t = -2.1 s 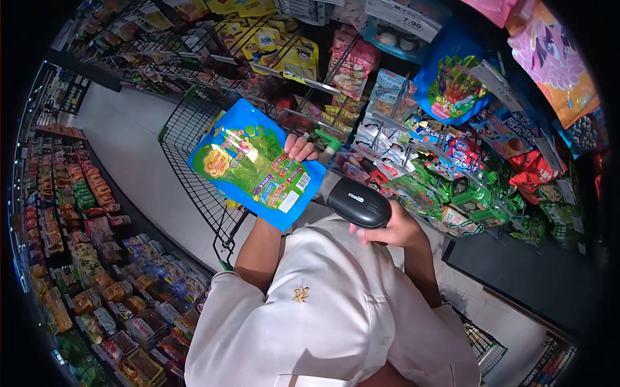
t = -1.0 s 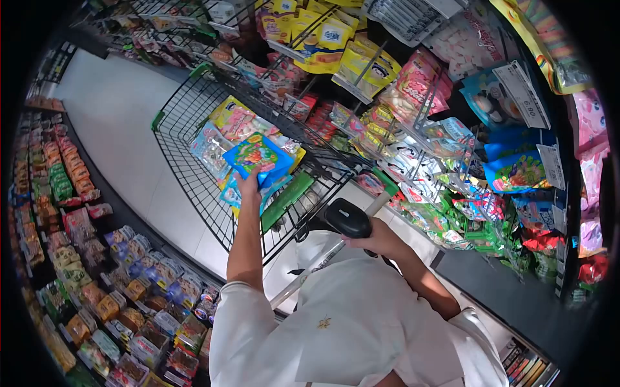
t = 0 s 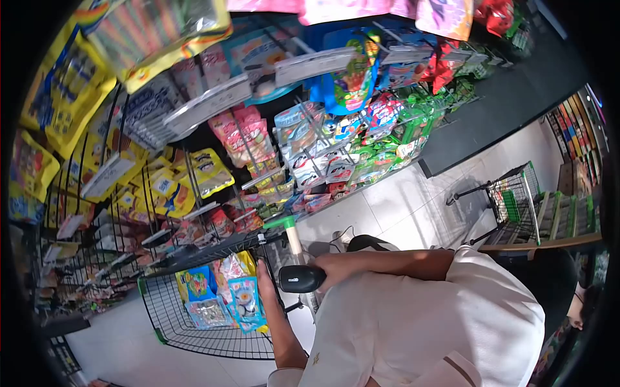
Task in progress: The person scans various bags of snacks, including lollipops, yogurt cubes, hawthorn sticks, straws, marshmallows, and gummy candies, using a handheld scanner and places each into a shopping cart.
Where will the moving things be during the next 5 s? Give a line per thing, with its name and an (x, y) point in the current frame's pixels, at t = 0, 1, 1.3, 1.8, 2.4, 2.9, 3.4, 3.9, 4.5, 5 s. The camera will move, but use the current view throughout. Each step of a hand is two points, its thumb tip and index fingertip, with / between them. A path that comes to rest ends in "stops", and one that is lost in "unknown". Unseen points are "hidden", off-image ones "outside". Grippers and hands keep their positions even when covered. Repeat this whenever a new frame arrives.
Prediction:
black handheld barcode scanner: (301, 279) (406, 183) (421, 172) (422, 150) (401, 193) (345, 255) (302, 273) (302, 273) (298, 279) (330, 260)
blue-green Chupa Chups lollipop bag: (354, 74) (354, 74) (354, 75) (369, 111) (336, 173) (272, 305) (226, 310) (211, 311) (217, 310) (217, 310)
left hand: (257, 262)/(265, 259) (335, 100)/(313, 95) (344, 87)/(343, 89) (344, 119)/(348, 123) (320, 195)/(325, 193) (267, 282)/(268, 274) (235, 318)/(232, 312) (212, 323)/(214, 322) (256, 265)/(263, 260) (263, 258)/(267, 258)
right hand: (322, 290)/(313, 281) (415, 207)/(405, 194) (425, 194)/(415, 179) (425, 175)/(417, 154) (409, 221)/(395, 201) (375, 267)/(360, 263) (322, 285)/(313, 275) (316, 283)/(307, 269) (316, 287)/(303, 276) (350, 271)/(339, 262)

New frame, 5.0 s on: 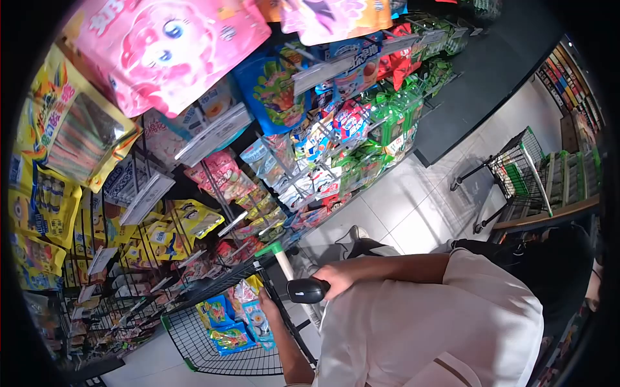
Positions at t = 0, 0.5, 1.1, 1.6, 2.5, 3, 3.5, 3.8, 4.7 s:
black handheld barcode scanner: (307, 290) (374, 204) (430, 158) (451, 123) (420, 221) (365, 259) (312, 296) (299, 299) (311, 295)
blue Alpenliebe candy bag: (354, 68) (354, 68) (355, 71) (398, 99) (322, 254) (284, 300) (272, 290) (269, 293) (220, 316)
left hand: (260, 288)/(265, 286) (303, 193)/(295, 188) (375, 79)/(354, 74) (418, 92)/(397, 89) (331, 226)/(344, 220) (278, 285)/(286, 281) (259, 312)/(263, 294) (265, 318)/(262, 313) (221, 319)/(220, 319)
right hand: (327, 299)/(317, 291) (385, 225)/(381, 221) (436, 177)/(429, 173) (457, 146)/(441, 123) (438, 228)/(424, 221) (392, 270)/(375, 268) (336, 310)/(311, 296) (322, 315)/(307, 303) (328, 309)/(316, 294)

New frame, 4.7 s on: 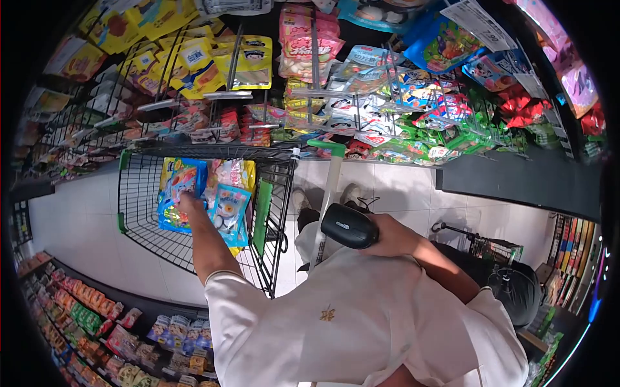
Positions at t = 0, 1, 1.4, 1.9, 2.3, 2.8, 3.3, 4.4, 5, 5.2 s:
black handheld barcode scanner: (349, 226) (394, 203) (446, 193) (485, 191) (490, 190) (524, 175) (512, 189) (437, 235) (400, 219) (401, 218)
blue Alpenliebe candy bag: (181, 184) (201, 176) stops
blue Alpenliebe candy bag: (491, 71) (491, 71) (491, 71) (491, 71) (498, 70) (519, 126) (501, 149) (338, 226) (235, 186) (214, 186)
left hand: (184, 188)/(182, 188) (268, 174)/(276, 177) (302, 174)/(298, 177) (497, 97)/(490, 78) (498, 82)/(490, 72) (523, 119)/(517, 109) (498, 154)/(490, 145) (340, 204)/(350, 185) (230, 202)/(236, 192) (208, 192)/(205, 194)
right hand: (360, 253)/(352, 228) (407, 228)/(401, 212) (453, 215)/(446, 201) (488, 211)/(482, 199) (492, 209)/(486, 197) (520, 194)/(520, 171) (507, 214)/(505, 190) (450, 250)/(441, 242) (415, 239)/(406, 226) (413, 239)/(404, 223)

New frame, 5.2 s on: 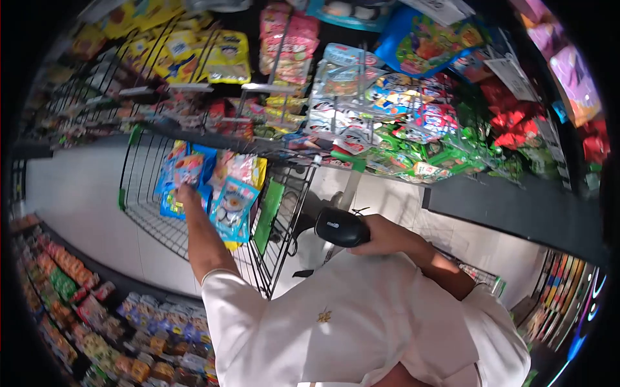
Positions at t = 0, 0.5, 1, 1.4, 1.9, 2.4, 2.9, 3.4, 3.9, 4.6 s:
black handheld barcode scanner: (342, 227) (357, 225) (419, 222) (437, 220) (444, 200) (453, 214) (409, 230) (366, 219) (349, 224) (412, 225)
yellow Alpenliebe candy bag: (393, 95) (393, 95) (397, 100) (401, 134) (406, 179) (375, 210) (312, 250) (209, 189) (172, 203) (199, 211)
left hand: (180, 178)/(178, 179) (319, 155)/(320, 149) (388, 108)/(377, 92) (387, 128)/(385, 130) (389, 158)/(388, 159) (336, 183)/(344, 174) (277, 203)/(285, 211) (179, 207)/(182, 197) (153, 208)/(154, 213) (395, 170)/(392, 152)
right hand: (351, 253)/(347, 234) (368, 250)/(362, 236) (421, 248)/(417, 230) (437, 245)/(431, 232) (437, 218)/(436, 209) (450, 242)/(438, 217) (421, 255)/(407, 244) (378, 248)/(372, 238) (355, 250)/(356, 238) (413, 252)/(406, 242)

